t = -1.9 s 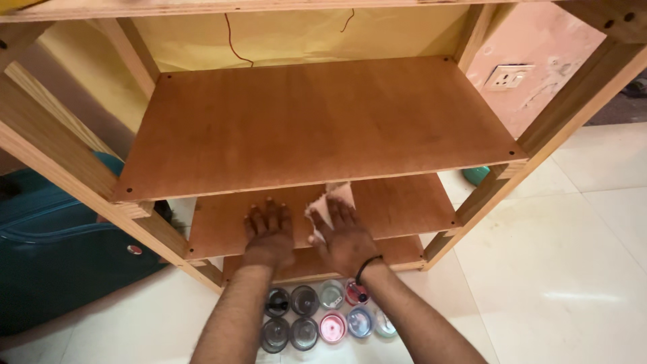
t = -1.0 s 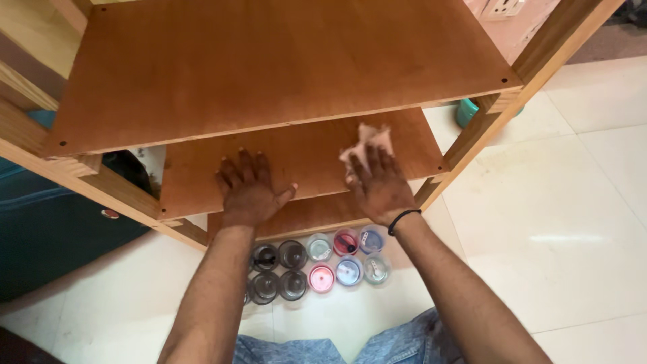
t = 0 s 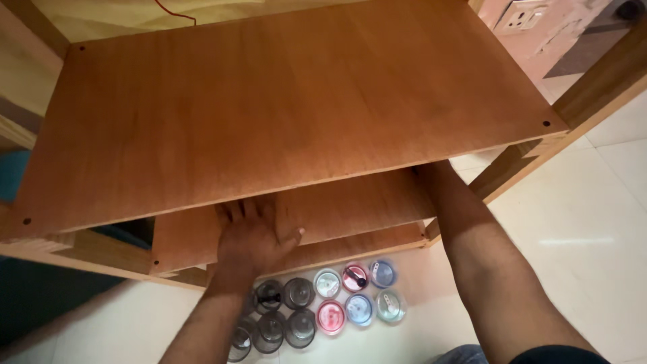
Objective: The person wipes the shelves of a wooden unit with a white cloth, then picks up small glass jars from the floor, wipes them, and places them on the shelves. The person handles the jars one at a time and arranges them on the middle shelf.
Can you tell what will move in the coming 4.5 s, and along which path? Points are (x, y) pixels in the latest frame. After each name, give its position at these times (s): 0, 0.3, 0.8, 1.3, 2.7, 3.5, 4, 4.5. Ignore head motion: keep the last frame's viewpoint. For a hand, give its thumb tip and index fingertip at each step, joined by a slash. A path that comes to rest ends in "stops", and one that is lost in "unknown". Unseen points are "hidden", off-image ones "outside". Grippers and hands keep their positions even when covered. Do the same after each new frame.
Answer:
white cloth: (372, 167) (351, 175) (313, 191) (410, 164) (355, 186) (221, 192) (187, 215) (187, 212)
left hand: (301, 230)/(268, 185) (301, 230)/(269, 187) (300, 226)/(267, 185) (302, 227)/(266, 186) (359, 183)/(346, 154) (206, 167)/(182, 154) (205, 207)/(177, 189) (206, 207)/(177, 186)
right hand: (385, 116)/(396, 98) (359, 127)/(370, 107) (308, 214)/(308, 173) (376, 175)/(401, 152) (366, 182)/(373, 154) (367, 180)/(374, 154) (360, 183)/(373, 152) (358, 195)/(372, 162)

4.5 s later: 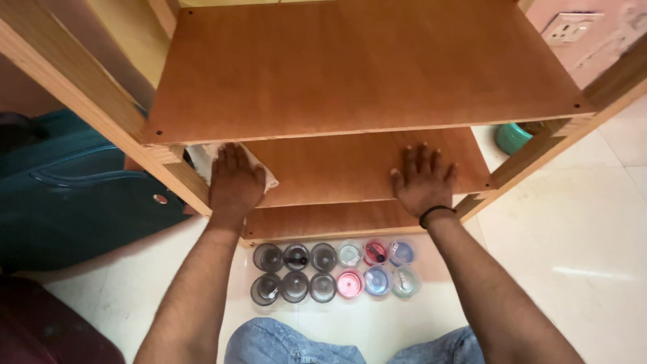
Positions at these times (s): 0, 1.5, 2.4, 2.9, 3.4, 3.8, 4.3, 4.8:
white cloth: (241, 168) (348, 178) (367, 160) (376, 152) (317, 162) (249, 184) (249, 197) (381, 295)
left hand: (258, 166)/(235, 144) (359, 188)/(344, 157) (261, 113)/(244, 108) (377, 123)/(366, 112) (323, 159)/(312, 144) (273, 189)/(242, 167) (272, 208)/(258, 185) (380, 295)/(378, 267)
right hand: (394, 173)/(410, 146) (398, 165)/(407, 139) (400, 163)/(411, 145) (401, 163)/(407, 143) (400, 163)/(408, 138) (403, 163)/(408, 144) (392, 211)/(404, 181) (394, 302)/(376, 272)

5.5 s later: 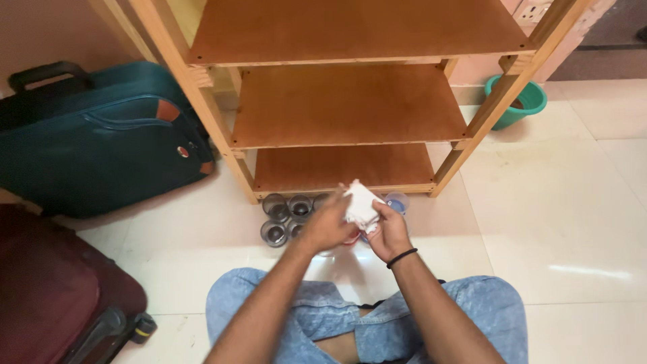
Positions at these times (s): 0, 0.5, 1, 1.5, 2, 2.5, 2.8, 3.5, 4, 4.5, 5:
white cloth: (361, 205) (404, 182) (407, 160) hidden hidden hidden hidden hidden hidden hidden (309, 153)
left hand: (356, 224)/(350, 192) (300, 165)/(285, 126) (307, 142)/(289, 108) (305, 139)/(293, 102) (306, 138)/(291, 122) (307, 132)/(300, 116) (308, 127)/(293, 98) (309, 132)/(302, 115) (305, 139)/(292, 106) (308, 136)/(296, 98) (307, 140)/(293, 106)
right hand: (376, 202)/(361, 190) (411, 184)/(411, 177) (396, 182)/(407, 167) (403, 164)/(410, 155) (402, 139)/(410, 131) (363, 149)/(369, 141) (350, 155)/(354, 147) (353, 155)/(357, 148) (321, 177)/(322, 172) (387, 173)/(390, 167) (318, 186)/(306, 172)

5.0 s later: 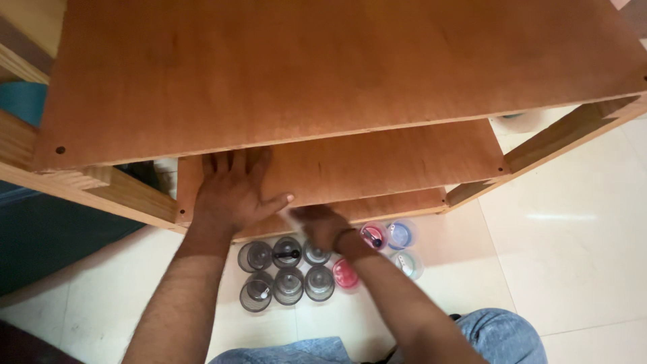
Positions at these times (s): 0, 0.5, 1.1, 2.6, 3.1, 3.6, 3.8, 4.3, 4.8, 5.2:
white cloth: (293, 215) hidden hidden (353, 354) outside stops
smoky textured glass jar: (318, 283) (318, 283) (318, 283) (318, 283) (318, 283) (318, 283) (318, 283) (318, 283) (318, 283) (322, 299)
left hand: (289, 199)/(265, 147) (289, 197)/(266, 145) (287, 197)/(261, 146) (335, 353)/(319, 324) outside/(340, 344) (351, 363)/(341, 341) (344, 349)/(333, 331) (302, 317)/(295, 301) (321, 328)/(315, 297) (328, 335)/(322, 314)
right hand: (307, 230)/(291, 211) (395, 187)/(396, 173) (273, 226)/(263, 218) (366, 346)/(361, 319) outside outside outside (381, 327)/(370, 309) (377, 330)/(369, 308) (361, 350)/(365, 306)

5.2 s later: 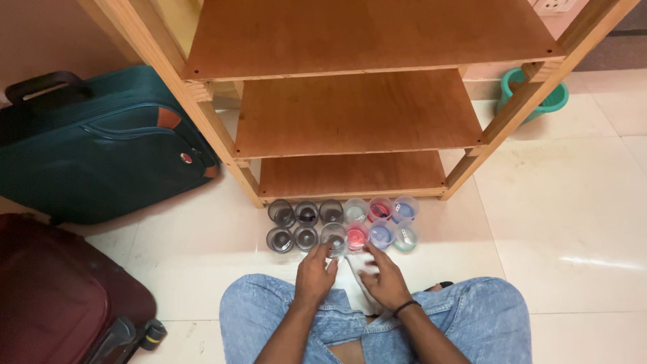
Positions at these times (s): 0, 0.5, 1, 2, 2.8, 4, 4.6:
white cloth: (360, 279) (360, 279) (360, 279) (360, 279) (360, 279) (393, 239) (376, 220)
smoky textured glass jar: (333, 240) (342, 224) (309, 225) (334, 251) (327, 244) (325, 242) (335, 224)
dark round jar lid: hidden hidden (330, 245) (366, 265) (370, 259) (320, 269) (331, 247)
left hand: (335, 262)/(331, 246) (339, 250)/(322, 222) (298, 237)/(293, 228) (344, 265)/(331, 240) (304, 241)/(325, 240) (289, 234)/(320, 232) (313, 204)/(332, 204)
right hand: (361, 275)/(367, 241) (345, 231)/(351, 215) (336, 269)/(333, 253) (371, 269)/(375, 257) (366, 266)/(367, 256) (408, 237)/(399, 224) (363, 258)/(351, 232)

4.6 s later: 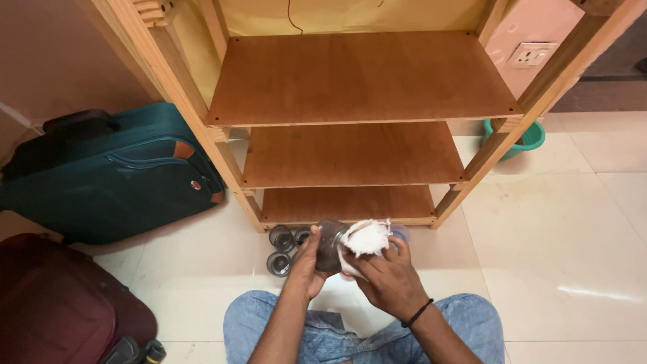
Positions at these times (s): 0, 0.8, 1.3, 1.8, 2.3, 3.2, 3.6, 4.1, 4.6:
white cloth: (365, 243) (404, 238) (417, 262) (361, 235) (349, 254) (354, 240) (357, 237) (348, 254) (344, 267)
smoky textured glass jar: (332, 248) (382, 225) (389, 248) (328, 246) (326, 243) (357, 224) (364, 216) (351, 225) (354, 234)
dark round jar lid: (328, 269) (341, 242) (340, 170) stops
left hand: (313, 229)/(330, 230) (337, 222)/(340, 222) (338, 164)/(328, 158) (315, 220)/(324, 224) (309, 215)/(312, 221) (336, 195)/(343, 199) (338, 204)/(348, 190) (334, 206)/(342, 192) (347, 201)/(346, 197)
right hand: (355, 277)/(345, 254) (395, 244)/(397, 235) (405, 269)/(405, 259) (355, 271)/(351, 253) (352, 285)/(349, 270) (360, 256)/(348, 235) (348, 254)/(345, 228) (341, 264)/(338, 245) (341, 264)/(336, 242)

